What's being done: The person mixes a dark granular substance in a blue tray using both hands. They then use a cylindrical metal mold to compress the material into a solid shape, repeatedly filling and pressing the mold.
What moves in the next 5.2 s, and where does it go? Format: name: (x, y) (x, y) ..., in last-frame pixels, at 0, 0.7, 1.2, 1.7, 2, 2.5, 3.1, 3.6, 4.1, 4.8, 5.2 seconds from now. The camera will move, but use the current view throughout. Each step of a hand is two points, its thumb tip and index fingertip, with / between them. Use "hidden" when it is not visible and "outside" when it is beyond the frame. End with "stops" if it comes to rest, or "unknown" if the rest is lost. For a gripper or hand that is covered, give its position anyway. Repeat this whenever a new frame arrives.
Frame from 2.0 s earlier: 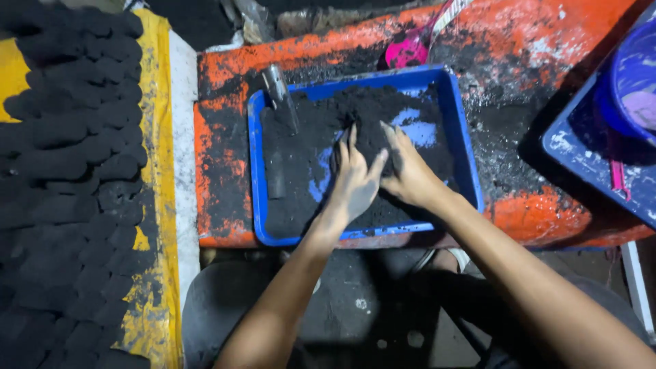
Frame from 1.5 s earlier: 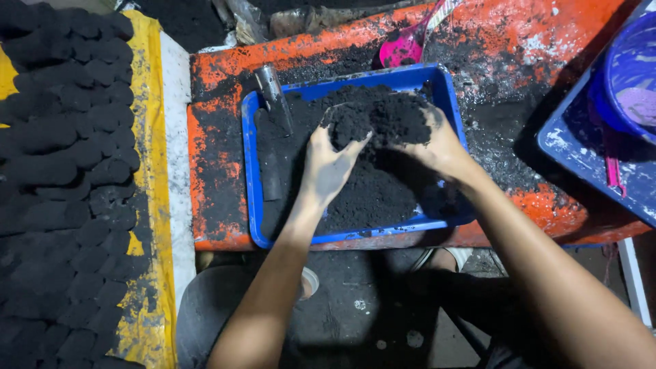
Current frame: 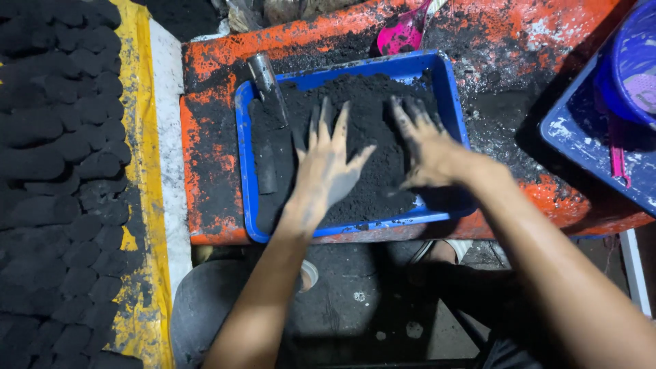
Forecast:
left hand: (374, 145)/(349, 104) (340, 94)/(337, 92) (342, 105)/(323, 113) (362, 107)/(355, 100) (352, 108)/(346, 136) (357, 122)/(339, 110) (359, 111)/(350, 107) (338, 86)/(313, 117) (340, 101)/(352, 123) (367, 99)/(341, 103) (349, 104)/(357, 129)
right hand: (394, 192)/(388, 107) (357, 132)/(381, 80) (374, 93)/(378, 91) (369, 110)/(371, 111) (396, 108)/(397, 112) (381, 150)/(388, 96) (357, 155)/(365, 110) (372, 93)/(378, 102) (369, 90)/(363, 94) (377, 103)/(378, 99) (374, 114)/(376, 125)

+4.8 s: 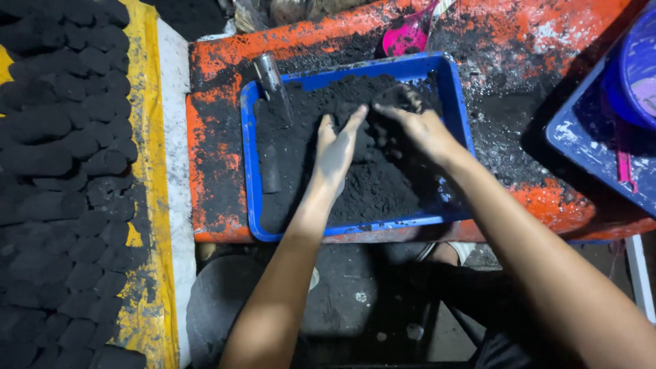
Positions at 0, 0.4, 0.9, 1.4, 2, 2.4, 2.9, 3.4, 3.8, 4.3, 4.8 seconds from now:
black granular mixture: (369, 146) (370, 151) (368, 150) (370, 149) (368, 149) (354, 147) (363, 152) (373, 140) (380, 145) (374, 138) (369, 152)
left hand: (373, 104)/(346, 108) (355, 109)/(362, 133) (362, 113)/(364, 129) (359, 116)/(359, 137) (368, 113)/(375, 118) (330, 100)/(341, 136) (361, 127)/(357, 121) (376, 145)/(356, 134) (398, 173)/(351, 139) (388, 132)/(368, 115) (361, 116)/(361, 109)
right hand: (382, 108)/(384, 104) (380, 119)/(381, 129) (378, 106)/(372, 107) (380, 114)/(377, 123) (376, 114)/(379, 103) (357, 153)/(363, 157) (388, 152)/(379, 115) (381, 155)/(388, 124) (392, 203)/(419, 129) (373, 166)/(394, 113) (378, 120)/(384, 112)

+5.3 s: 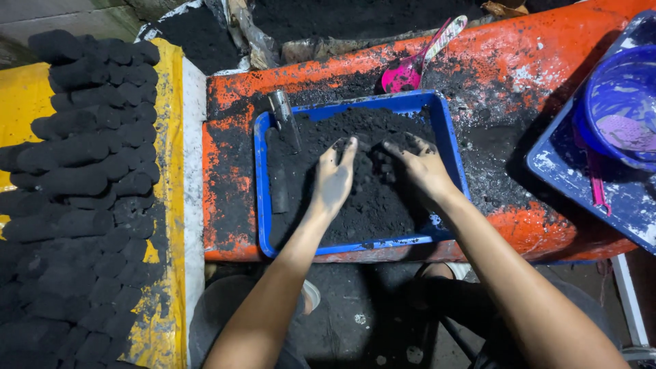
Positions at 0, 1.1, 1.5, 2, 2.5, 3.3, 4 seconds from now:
left hand: (347, 140)/(356, 153) (386, 187)/(354, 149) (377, 131)/(346, 129) (335, 135)/(351, 147) (352, 143)/(358, 161) (360, 144)/(364, 151) (358, 158)/(363, 158)
right hand: (384, 151)/(380, 148) (385, 216)/(379, 140) (380, 165)/(383, 135) (386, 135)/(391, 129) (388, 127)/(390, 140) (401, 147)/(395, 148) (402, 148)/(398, 140)

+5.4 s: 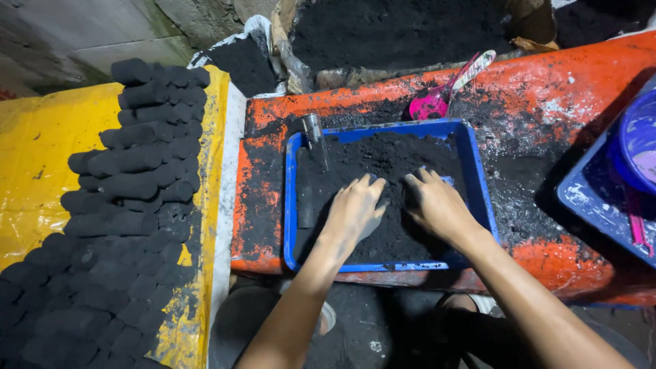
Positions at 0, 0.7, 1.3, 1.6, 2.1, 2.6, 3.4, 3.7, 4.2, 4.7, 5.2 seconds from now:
left hand: (387, 206)/(385, 183) (383, 202)/(383, 185) (392, 232)/(384, 159) (385, 196)/(385, 164) (370, 157)/(383, 171) (384, 165)/(373, 190) (374, 168)/(361, 172) (378, 160)/(380, 166) (381, 189)/(377, 167) (420, 207)/(385, 175) (373, 156)/(359, 158)
right hand: (413, 213)/(407, 178) (419, 196)/(414, 175) (403, 217)/(401, 158) (401, 188)/(415, 161) (422, 158)/(423, 156) (428, 190)/(426, 169) (404, 192)/(412, 154) (406, 164)/(414, 154) (424, 187)/(420, 153) (402, 220)/(405, 164) (393, 164)/(410, 146)

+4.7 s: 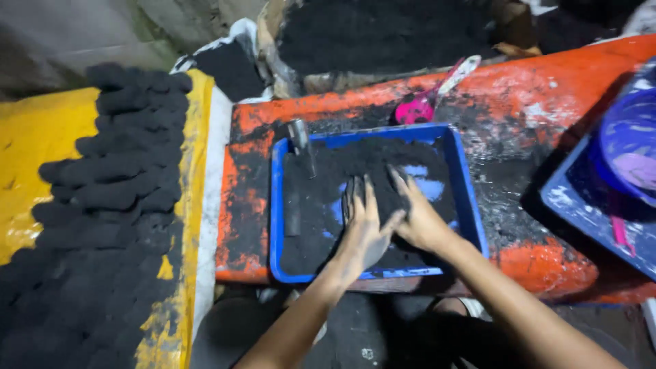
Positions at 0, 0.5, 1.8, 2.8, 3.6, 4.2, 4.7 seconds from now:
left hand: (403, 208)/(368, 177) (355, 157)/(342, 159) (377, 166)/(369, 191) (367, 184)/(357, 166) (363, 207)/(360, 179) (381, 221)/(365, 202) (365, 185)/(351, 161)
right hand: (386, 221)/(388, 165) (376, 165)/(392, 146) (386, 166)/(387, 156) (410, 180)/(410, 156) (406, 196)/(397, 172) (400, 220)/(400, 188) (407, 186)/(399, 154)

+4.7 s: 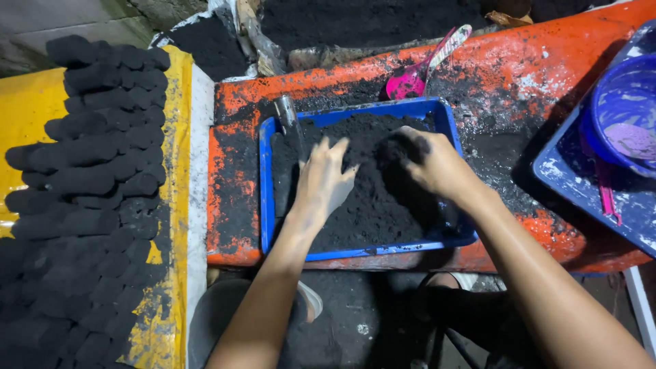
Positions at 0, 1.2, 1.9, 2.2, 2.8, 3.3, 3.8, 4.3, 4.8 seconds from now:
black granular mixture: (369, 179) (372, 177) (374, 176) (372, 189) (372, 192) (370, 183) (376, 186) (363, 188) (360, 190)
left hand: (357, 165)/(343, 141) (391, 232)/(337, 188) (370, 184)/(356, 153) (378, 155)/(362, 137) (359, 143)/(365, 172) (393, 199)/(344, 172) (365, 147)/(343, 155) (317, 121)/(279, 84) (323, 142)/(301, 117)
right hand: (400, 165)/(392, 132) (402, 236)/(423, 166) (380, 183)/(385, 148) (375, 157)/(397, 141) (393, 151)/(395, 148) (387, 237)/(392, 165) (376, 165)/(391, 134) (396, 186)/(395, 147) (396, 168)/(398, 139)

